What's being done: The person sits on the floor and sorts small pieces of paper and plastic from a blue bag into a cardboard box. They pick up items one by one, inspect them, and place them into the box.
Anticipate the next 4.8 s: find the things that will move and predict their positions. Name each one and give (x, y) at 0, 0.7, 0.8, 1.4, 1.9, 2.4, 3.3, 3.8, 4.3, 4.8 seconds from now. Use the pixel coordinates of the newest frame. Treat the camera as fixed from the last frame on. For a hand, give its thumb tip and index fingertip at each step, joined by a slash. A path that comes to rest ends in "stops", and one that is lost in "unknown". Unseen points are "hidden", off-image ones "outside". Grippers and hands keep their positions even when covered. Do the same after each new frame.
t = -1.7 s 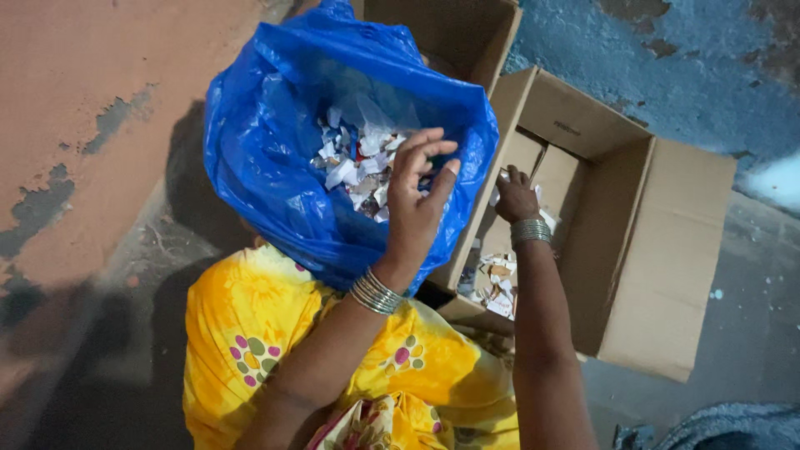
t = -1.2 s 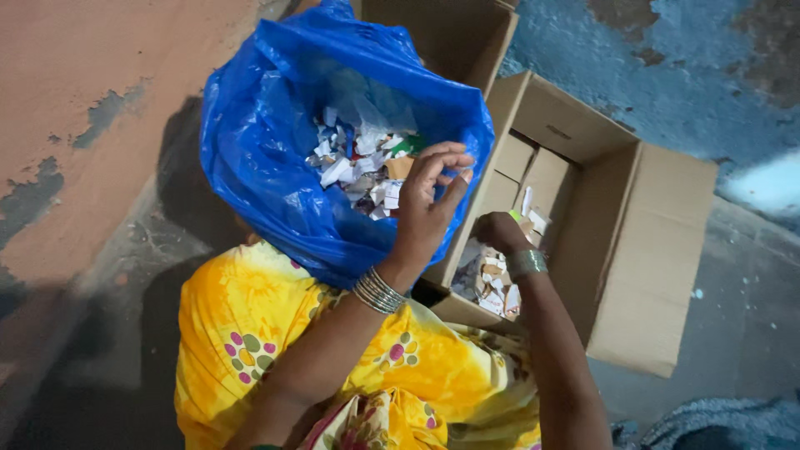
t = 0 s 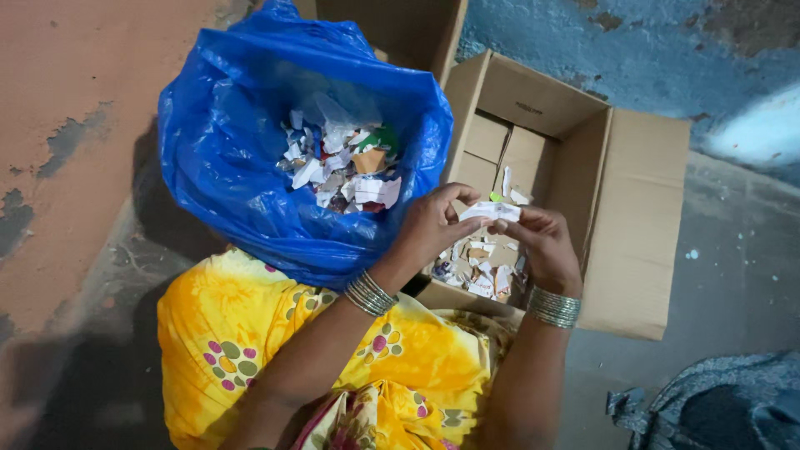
white printed paper strip: (489, 212) (372, 155) hidden hidden hidden hidden hidden hidden hidden hidden
left hand: (481, 223)/(473, 200) (393, 146)/(380, 127) (403, 147)/(392, 133) (482, 222)/(476, 203) (474, 217)/(482, 211) (479, 224)/(483, 208) (481, 237)/(499, 215) (478, 214)/(486, 221) (480, 221)/(484, 217) (470, 208)/(479, 209)
right hand: (501, 227)/(497, 220) (448, 219)/(443, 208) (449, 220)/(442, 208) (494, 226)/(497, 216) (500, 226)/(505, 215) (509, 226)/(510, 213) (506, 230)/(511, 211) (508, 221)/(511, 210) (500, 227)/(507, 208) (504, 224)/(504, 216)

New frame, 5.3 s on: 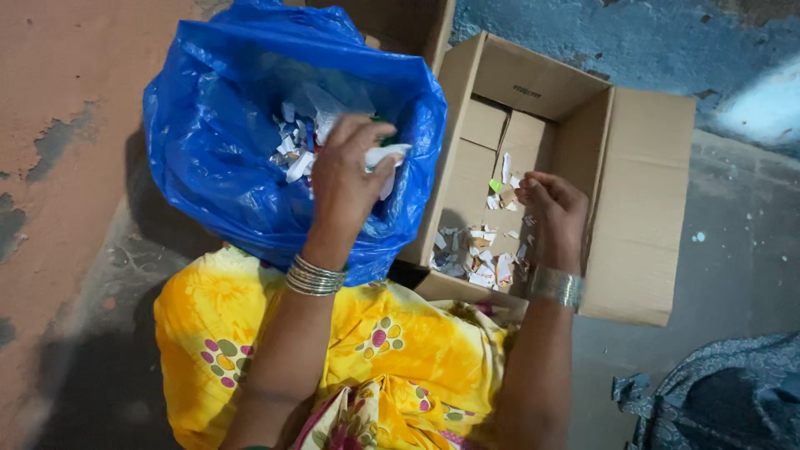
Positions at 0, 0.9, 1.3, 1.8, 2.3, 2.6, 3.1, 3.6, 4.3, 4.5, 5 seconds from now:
squarish off-white paper scrap: hidden hidden hidden hidden hidden hidden (458, 225) (382, 147) (373, 158) stops
left hand: (396, 157)/(389, 134) (454, 192)/(448, 166) (461, 211)/(460, 200) (395, 143)/(388, 118) (424, 160)/(417, 139) (439, 182)/(434, 163) (463, 210)/(454, 201) (396, 148)/(387, 140) (484, 275)/(481, 265) (472, 277)/(469, 275) (463, 242)/(484, 206)
right hand: (532, 185)/(528, 178) (487, 205)/(494, 192) (473, 209)/(478, 201) (542, 176)/(539, 166) (510, 204)/(507, 195) (510, 218)/(504, 212) (467, 220)/(476, 206) (500, 179)/(505, 176) (506, 179)/(507, 159) (502, 182)/(503, 171) (510, 234)/(496, 227)

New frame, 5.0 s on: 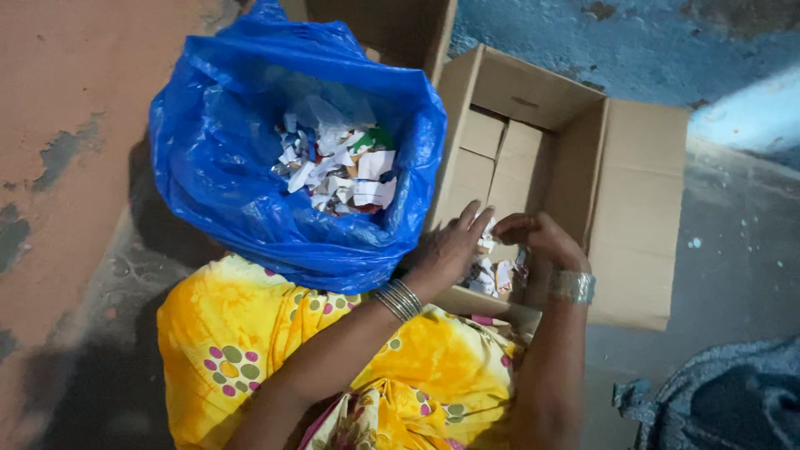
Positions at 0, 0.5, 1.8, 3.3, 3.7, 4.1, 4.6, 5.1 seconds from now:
red and white wrapper piece: hidden hidden hidden (493, 229) (482, 224) (397, 197) (300, 165) (300, 165)
orange and white wrapper piece: hidden hidden hidden hidden hidden hidden (469, 244) (425, 180)
left hand: (465, 248)/(486, 212) (476, 208)/(481, 184) (481, 223)/(488, 202) (486, 227)/(483, 226) (472, 215)/(475, 207) (392, 158)/(385, 127) (461, 238)/(470, 217) (401, 187)/(403, 186)
right hand: (511, 240)/(497, 233) (519, 253)/(520, 244) (478, 268)/(477, 261) (498, 228)/(504, 223) (493, 227)/(495, 219) (480, 270)/(473, 267) (492, 247)/(484, 244) (485, 246)/(478, 242)

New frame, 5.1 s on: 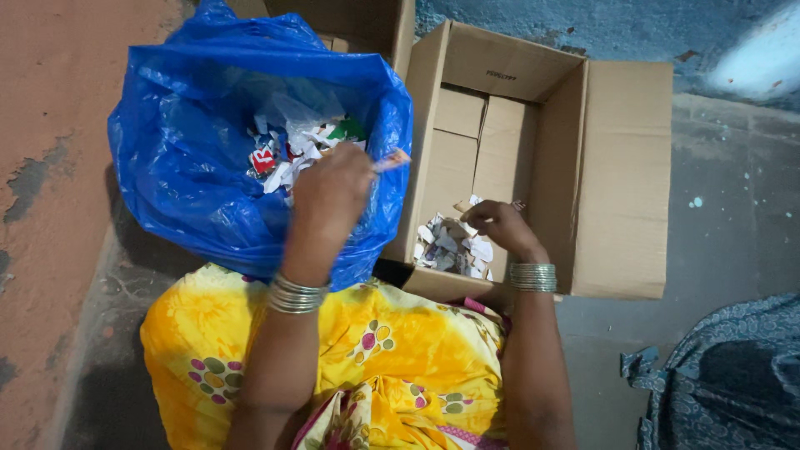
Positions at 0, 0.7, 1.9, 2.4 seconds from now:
orange and white wrapper piece: (391, 161) (277, 159) stops
beige paper scrap: hidden (467, 214) (442, 198) (369, 147)
left hand: (366, 171)/(367, 170) (443, 219)/(441, 195) (440, 193)/(443, 183) (369, 152)/(371, 147)
right hand: (470, 224)/(462, 221) (476, 223)/(475, 216) (469, 207)/(468, 203) (463, 206)/(461, 206)

